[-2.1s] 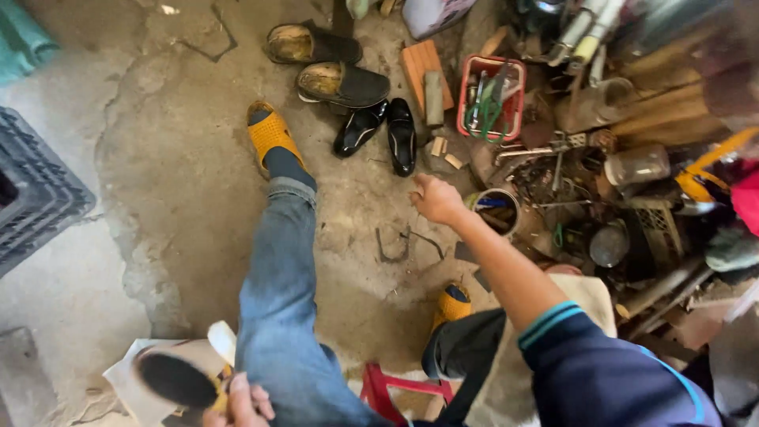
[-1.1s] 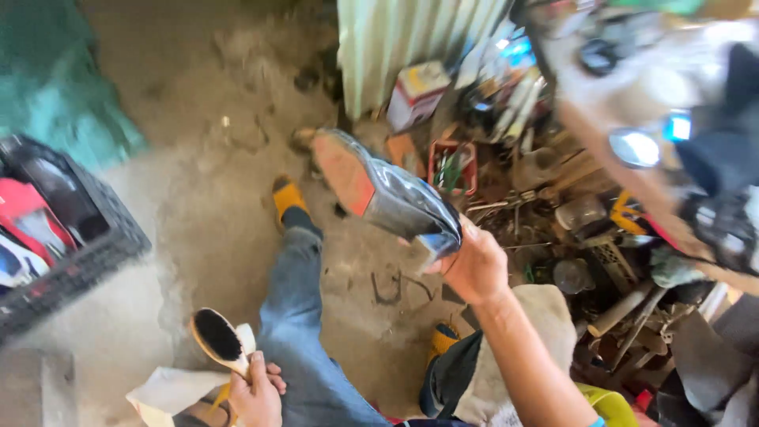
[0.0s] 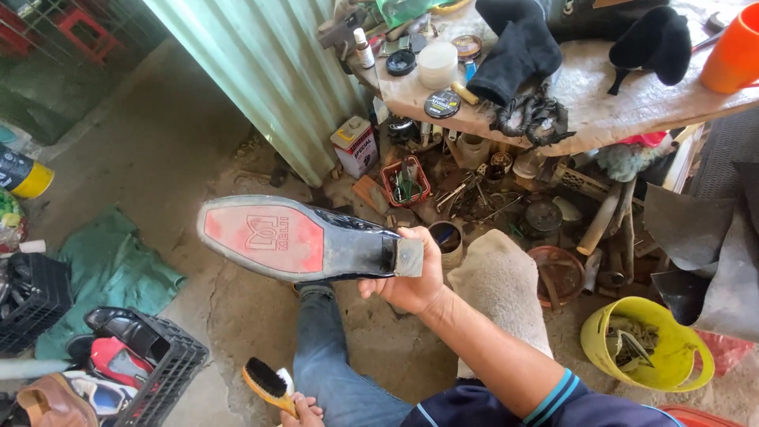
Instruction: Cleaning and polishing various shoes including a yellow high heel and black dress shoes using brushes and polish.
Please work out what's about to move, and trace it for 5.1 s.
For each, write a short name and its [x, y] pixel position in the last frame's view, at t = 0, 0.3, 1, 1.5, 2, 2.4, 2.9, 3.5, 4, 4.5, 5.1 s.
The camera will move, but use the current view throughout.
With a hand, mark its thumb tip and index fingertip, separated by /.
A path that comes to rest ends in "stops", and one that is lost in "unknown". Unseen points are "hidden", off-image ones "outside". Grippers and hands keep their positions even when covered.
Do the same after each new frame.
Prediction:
wooden shoe brush: [270, 385] [276, 384] [315, 299] [304, 295] [308, 289] [330, 289] [386, 310] [383, 313] [367, 329] [362, 317] [343, 313]
black patent heeled shoe: [306, 241] [334, 240] [358, 304] [361, 291] [357, 311] [362, 315] [367, 272] [391, 278] [383, 276] [368, 283] [383, 334]
left hand: [296, 398]/[305, 400] [298, 396]/[301, 397] [326, 344]/[305, 328] [316, 336]/[296, 317] [319, 335]/[314, 318] [325, 335]/[315, 315] [372, 347]/[362, 324] [378, 350]/[365, 331] [364, 368]/[353, 350] [373, 361]/[355, 341] [344, 350]/[331, 332]
right hand: [403, 232]/[359, 244] [396, 274]/[387, 263] [403, 333]/[408, 325] [416, 332]/[424, 331] [411, 345]/[418, 347] [404, 345]/[404, 339] [406, 309]/[404, 307] [405, 304]/[397, 298] [422, 300]/[417, 297] [398, 333]/[392, 323] [415, 364]/[414, 347]

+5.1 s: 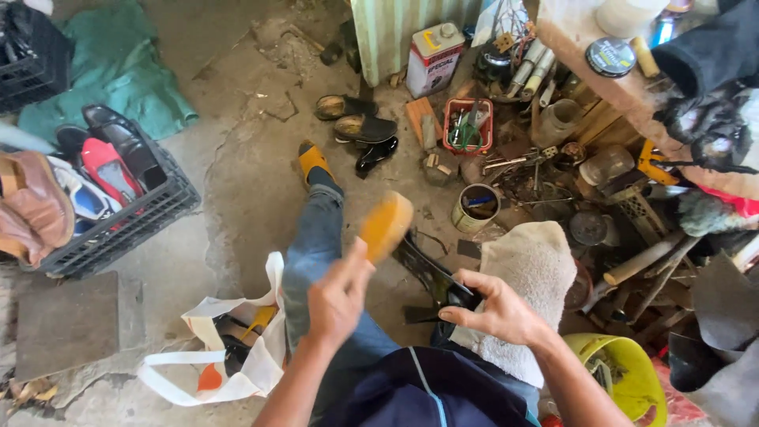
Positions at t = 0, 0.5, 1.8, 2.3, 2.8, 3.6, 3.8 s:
wooden shoe brush: [383, 229] [444, 220] [471, 245] [487, 267] [481, 245] [497, 240] [487, 221]
black patent heeled shoe: [429, 273] [502, 249] [507, 288] [513, 265] [516, 295] [539, 262] [536, 258]
left hand: [368, 264]/[363, 241] [435, 254]/[430, 235] [448, 282]/[447, 267] [466, 317]/[470, 292] [460, 285]/[463, 260] [475, 269]/[473, 246] [471, 253]/[468, 235]
right hand: [438, 312]/[445, 296] [539, 297]/[538, 289] [531, 306]/[521, 284] [542, 275]/[524, 270] [548, 305]/[521, 291] [529, 319]/[580, 275] [532, 306]/[573, 275]

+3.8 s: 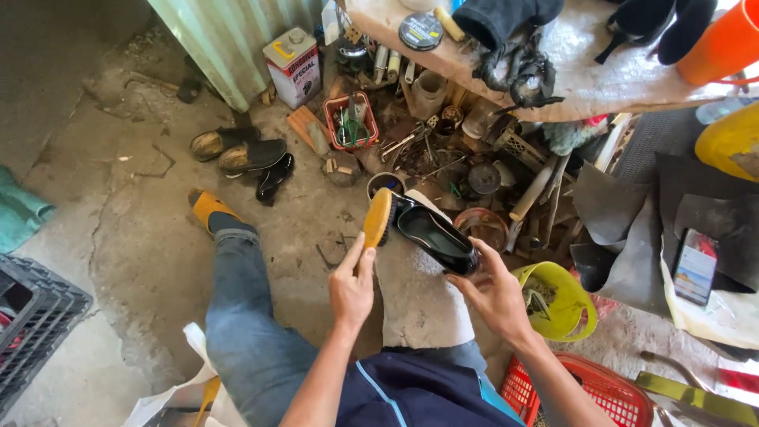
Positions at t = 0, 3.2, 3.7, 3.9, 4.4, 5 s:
wooden shoe brush: [378, 219] hidden [199, 327] [207, 348] [227, 389] [197, 314]
black patent heeled shoe: [274, 179] [274, 179] [274, 179] [274, 179] [274, 181] [328, 194]

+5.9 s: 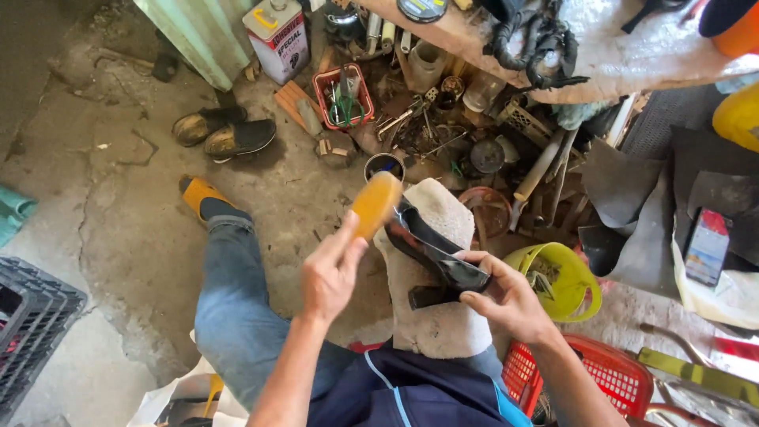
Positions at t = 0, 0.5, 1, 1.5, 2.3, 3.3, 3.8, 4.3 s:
wooden shoe brush: [374, 206] [419, 253] [409, 241] [411, 243] [438, 309] [212, 243] [243, 237] [276, 222]
black patent heeled shoe: [433, 249] [457, 255] [469, 258] [460, 277] [425, 272] [368, 228] [364, 278] [358, 268]
left hand: [364, 244]/[356, 217] [387, 280]/[394, 249] [384, 273]/[385, 241] [388, 275]/[388, 240] [399, 339]/[412, 299] [270, 306]/[242, 243] [312, 271]/[295, 247] [319, 250]/[309, 234]
right hand: [462, 298]/[477, 291] [493, 303]/[492, 294] [530, 304]/[527, 286] [508, 314]/[498, 267] [474, 304]/[470, 283] [455, 245]/[428, 248] [461, 261]/[433, 306] [425, 275]/[428, 240]

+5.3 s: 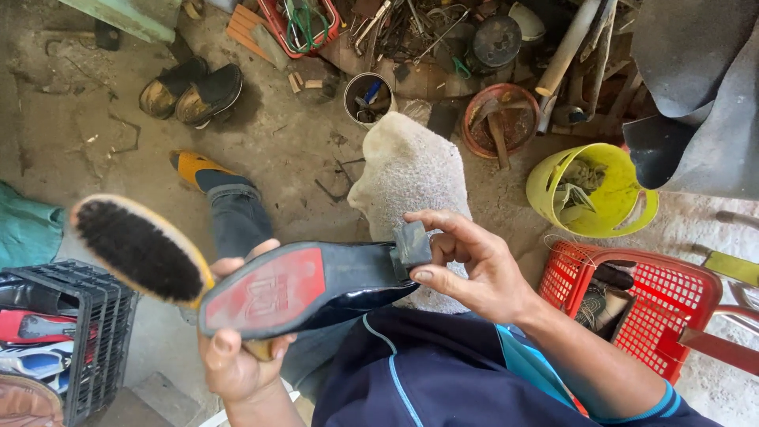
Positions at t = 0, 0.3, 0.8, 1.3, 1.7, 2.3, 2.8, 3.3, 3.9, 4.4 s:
wooden shoe brush: [148, 254] [137, 262] [128, 270] [119, 289] [191, 248] [277, 241] [288, 230] [293, 196] [371, 108] [372, 113]
black patent heeled shoe: [311, 286] [308, 295] [318, 299] [325, 290] [358, 276] [401, 255] [434, 256] [425, 201] [442, 145] [374, 162]
left hand: [227, 331]/[236, 266] [210, 356]/[233, 274] [200, 326]/[226, 289] [234, 333]/[226, 291] [269, 302]/[269, 266] [325, 292]/[324, 263] [303, 269]/[310, 264] [297, 219]/[308, 237] [361, 123]/[367, 136] [331, 179]/[333, 174]
right hand: [416, 273]/[408, 217] [415, 285]/[409, 224] [420, 270]/[409, 237] [434, 273]/[427, 250] [456, 259]/[453, 206] [473, 249]/[478, 190] [476, 241]/[488, 190] [478, 204]/[514, 133] [467, 129]/[512, 80] [421, 162]/[450, 107]

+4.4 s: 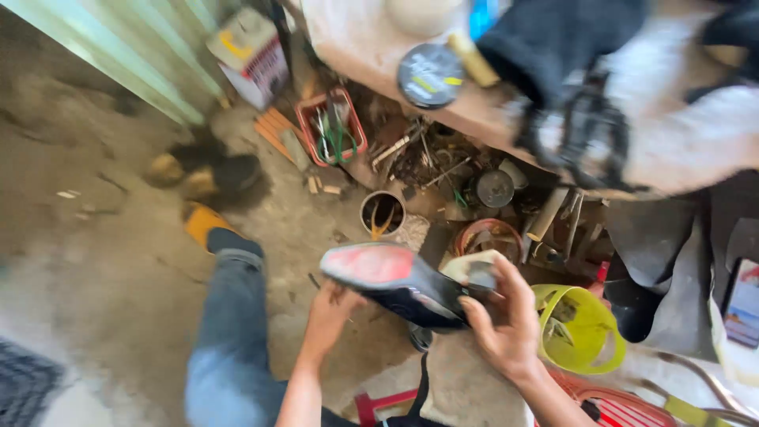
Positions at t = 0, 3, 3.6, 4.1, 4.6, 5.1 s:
black patent heeled shoe: [401, 282] [351, 392] stops
black shoe polish tin: hidden hidden [231, 122] outside outside outside
printed polish tin lid: [429, 76] hidden [248, 117] outside outside outside
left hand: [354, 290]/[355, 285] [243, 393]/[233, 406] outside/[177, 409] outside outside outside
right hand: [465, 301]/[495, 260] outside [223, 186]/[220, 53] outside outside outside

